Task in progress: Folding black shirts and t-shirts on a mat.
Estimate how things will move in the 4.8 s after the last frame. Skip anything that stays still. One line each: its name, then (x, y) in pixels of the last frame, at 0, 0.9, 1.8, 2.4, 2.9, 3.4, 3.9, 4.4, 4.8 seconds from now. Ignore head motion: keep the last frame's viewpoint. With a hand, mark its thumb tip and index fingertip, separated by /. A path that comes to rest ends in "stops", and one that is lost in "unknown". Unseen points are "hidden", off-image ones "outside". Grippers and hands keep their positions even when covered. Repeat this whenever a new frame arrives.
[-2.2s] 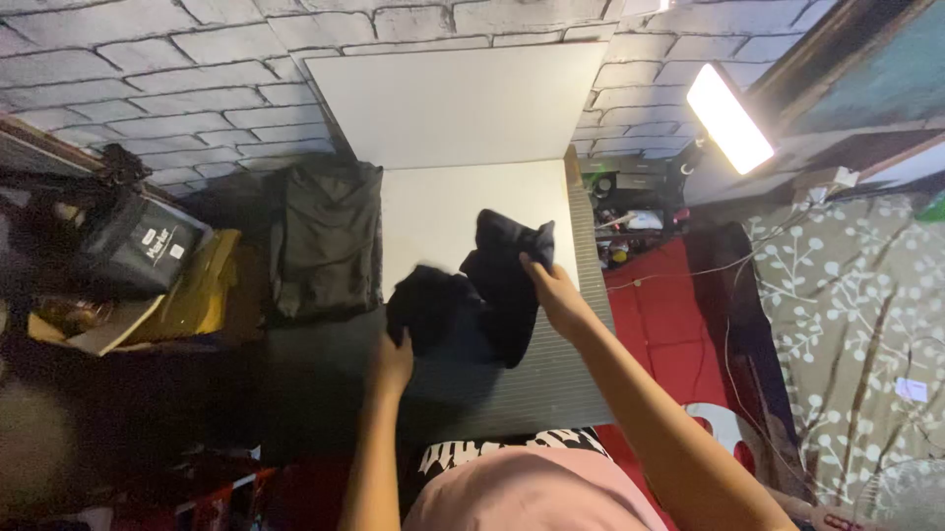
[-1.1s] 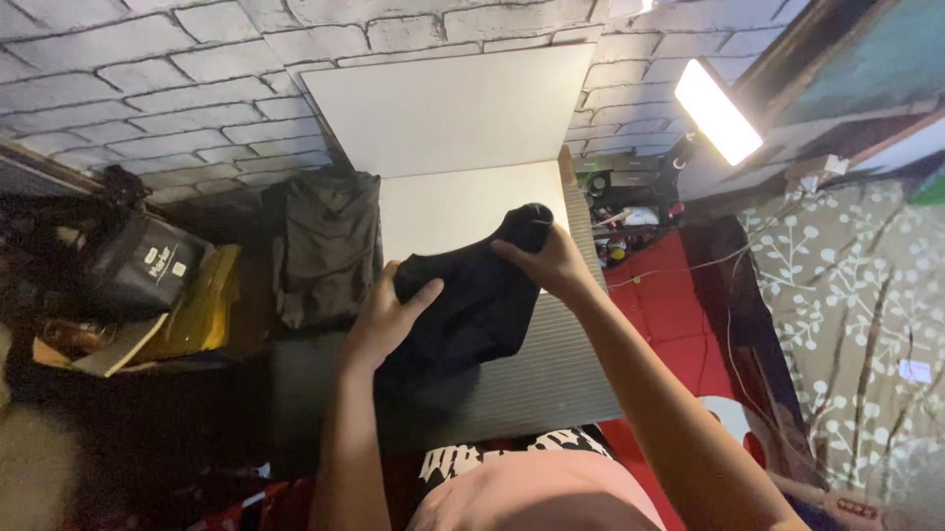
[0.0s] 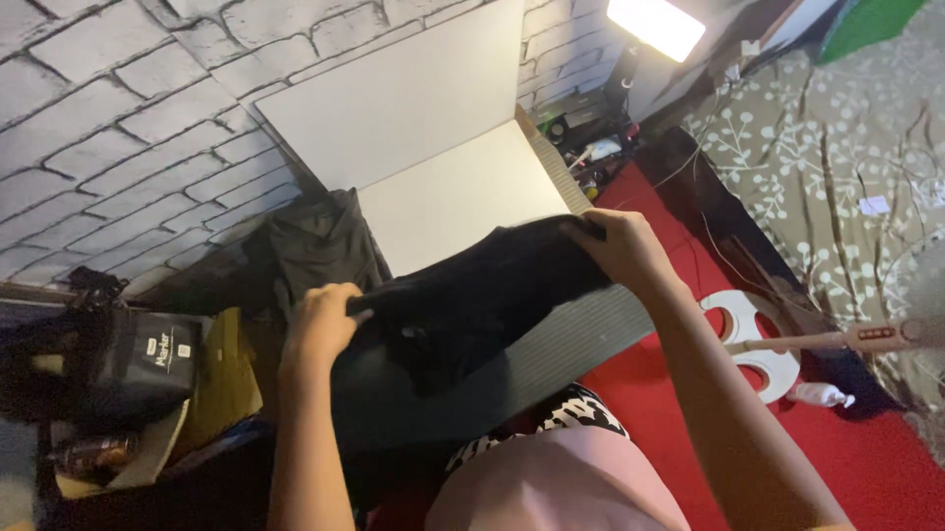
black t-shirt: (470, 295) (513, 259) (529, 269) (522, 277) (507, 276) (508, 279) (498, 301) (491, 280) (483, 280)
left hand: (364, 312)/(358, 298) (474, 155)/(453, 119) (427, 337)/(422, 341) (415, 364)/(410, 361) (349, 318)/(343, 344) (395, 348)/(375, 333) (398, 434)/(397, 426) (365, 278)/(355, 268) (362, 263)/(352, 256)
right hand: (565, 230)/(579, 227) (608, 293)/(594, 311) (622, 315)/(633, 292) (650, 304)/(660, 304) (646, 303)/(649, 310) (649, 324)/(660, 322) (660, 323)/(673, 314) (535, 182)/(537, 176) (491, 155)/(502, 140)

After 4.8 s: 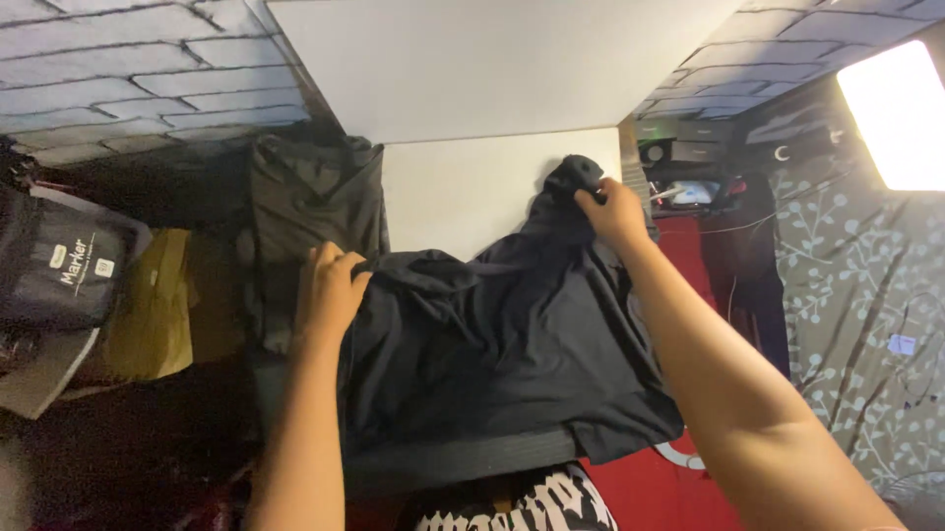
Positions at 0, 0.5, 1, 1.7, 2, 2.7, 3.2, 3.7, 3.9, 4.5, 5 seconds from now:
black t-shirt: (495, 339) (464, 291) (467, 291) (479, 320) (480, 331) (496, 346) (491, 335) (488, 337) (485, 330) (467, 317) (467, 324)
left hand: (367, 276)/(359, 260) (296, 215)/(279, 209) (344, 388)/(314, 391) (334, 451)/(329, 446) (346, 448)/(335, 438) (620, 523)/(633, 500) (626, 491)/(621, 476) (612, 452)/(593, 445) (603, 444)/(594, 437) (572, 382)/(546, 376) (603, 377)/(617, 354)
right hand: (576, 202)/(597, 187) (630, 107)/(629, 102) (626, 368)/(665, 360) (667, 469)/(682, 466) (676, 502)/(670, 483) (697, 519)/(686, 488) (667, 492)/(671, 462) (671, 496)/(674, 442) (682, 468)/(673, 441) (653, 358)/(660, 378) (669, 400)/(672, 393)

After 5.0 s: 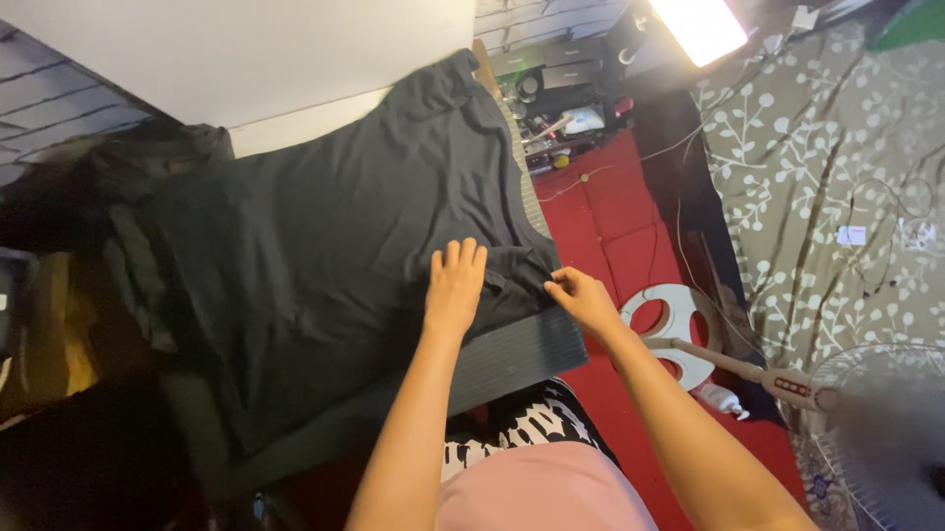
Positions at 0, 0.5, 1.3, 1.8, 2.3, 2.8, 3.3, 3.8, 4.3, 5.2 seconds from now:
black t-shirt: (347, 258) (343, 269) (353, 251) (340, 238) (346, 223) (361, 239) (386, 293) (370, 316) (368, 311) (371, 320)
left hand: (468, 274)/(474, 248) (469, 198)/(461, 195) (255, 451)/(237, 429) (210, 404)/(207, 392) (199, 340)/(170, 335) (214, 386)/(204, 379) (242, 432)/(222, 431) (438, 287)/(445, 281) (478, 279)/(475, 275) (457, 255)/(443, 231)
right hand: (547, 284)/(554, 278) (553, 283)/(558, 283) (504, 242)/(517, 206) (537, 225)/(540, 214) (516, 166)/(545, 145) (548, 264)/(560, 260) (573, 338)/(584, 330) (536, 270)/(539, 256) (507, 255)/(515, 245) (506, 251)/(520, 248)

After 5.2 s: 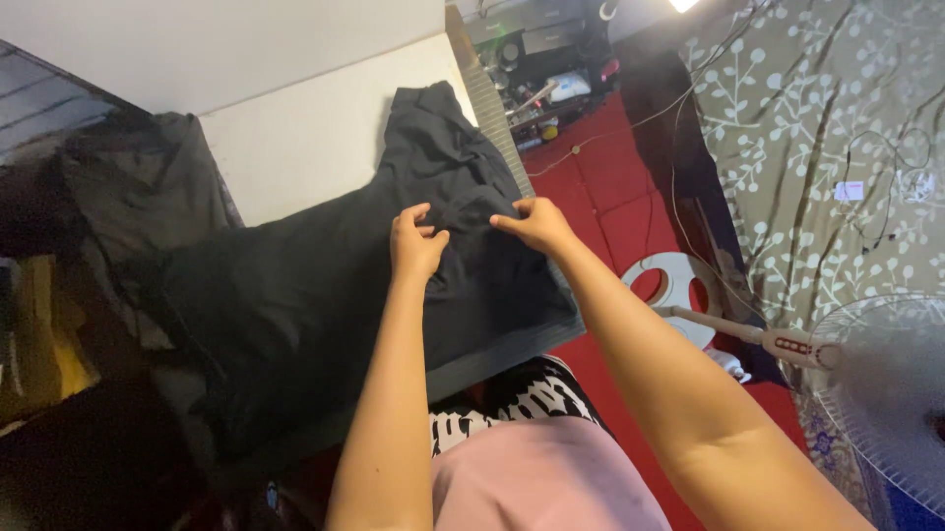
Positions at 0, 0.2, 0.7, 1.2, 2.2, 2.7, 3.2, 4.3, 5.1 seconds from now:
black t-shirt: (362, 302) (355, 302) (360, 301) (358, 296) (358, 280) (356, 283) (333, 275) (348, 308) (362, 324)
left hand: (444, 231)/(428, 207) (444, 238)/(428, 221) (455, 265)/(452, 251) (454, 339)/(466, 330) (364, 332)/(360, 311) (197, 408)/(192, 395) (134, 266)/(119, 244) (166, 342)/(162, 334) (208, 398)/(203, 392)
right hand: (493, 223)/(508, 220) (485, 218)/(509, 202) (512, 245)/(523, 227) (541, 326)/(529, 316) (467, 309)/(466, 294) (456, 293)/(476, 281) (435, 193)/(442, 188) (464, 203)/(467, 189) (520, 308)/(528, 302)

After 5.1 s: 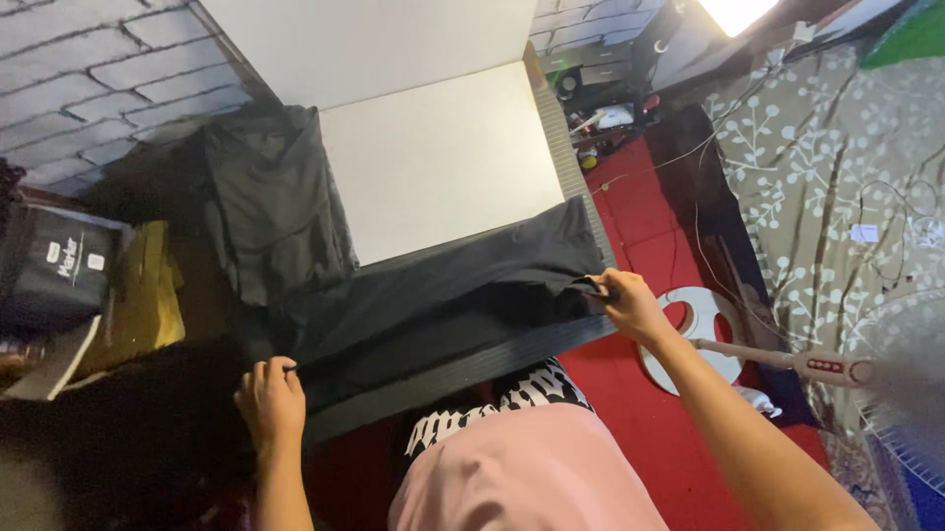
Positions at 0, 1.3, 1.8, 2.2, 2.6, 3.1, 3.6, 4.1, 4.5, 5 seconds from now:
black t-shirt: (436, 313) (456, 313) (444, 320) (442, 317) (440, 320) (440, 310) (445, 297) (453, 286) (459, 300) (502, 300)
left hand: (291, 371)/(287, 365) (546, 281)/(547, 272) (522, 252)/(513, 251) (530, 273)/(512, 250) (522, 271)/(507, 256) (408, 314)/(396, 300) (299, 349)/(277, 354) (337, 341)/(332, 324) (321, 349)/(335, 340) (388, 335)/(388, 336)
right hand: (595, 299)/(604, 292) (599, 293)/(605, 278) (597, 273)/(595, 265) (588, 256)/(592, 255) (586, 258)/(593, 248) (542, 278)/(538, 260) (532, 269)/(540, 245) (314, 348)/(336, 318) (362, 324)/(384, 323) (512, 284)/(529, 275)

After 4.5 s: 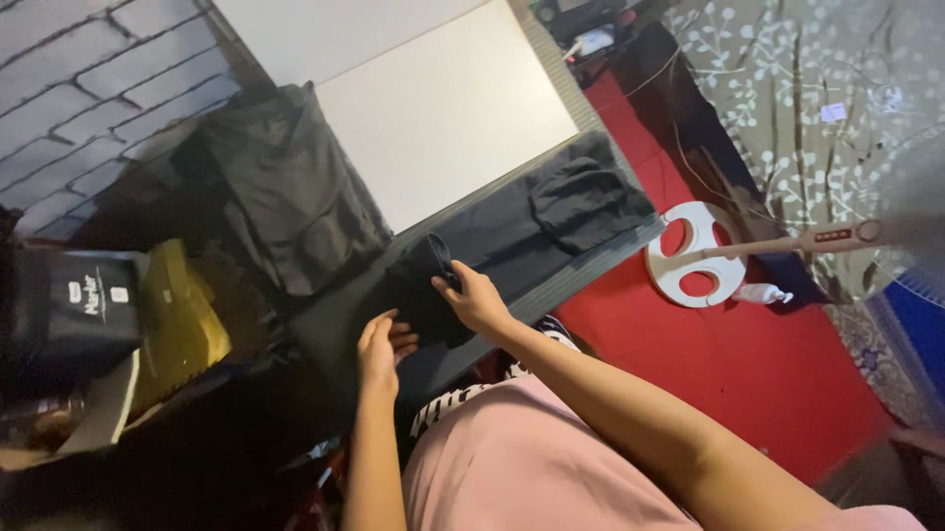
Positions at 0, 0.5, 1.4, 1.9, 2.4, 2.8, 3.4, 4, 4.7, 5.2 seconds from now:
black t-shirt: (509, 243) (563, 230) (593, 207) (574, 172) (513, 149) (523, 185) outside (503, 70) (509, 62) (509, 62)
left hand: (389, 320)/(398, 311) (446, 296)/(444, 299) (556, 213)/(530, 208) (534, 209)/(553, 212) (407, 185)/(494, 172) (427, 169)/(445, 158) (477, 206)/(489, 212) (429, 275)/(441, 274) (439, 240)/(446, 239) (354, 238)/(343, 234)
right hand: (433, 280)/(451, 277) (570, 207)/(579, 199) (599, 181)/(599, 161) (578, 157)/(573, 167) (569, 135)/(545, 151) (613, 166)/(570, 184) outside (542, 120)/(532, 123) (544, 118)/(543, 106) (548, 131)/(537, 102)

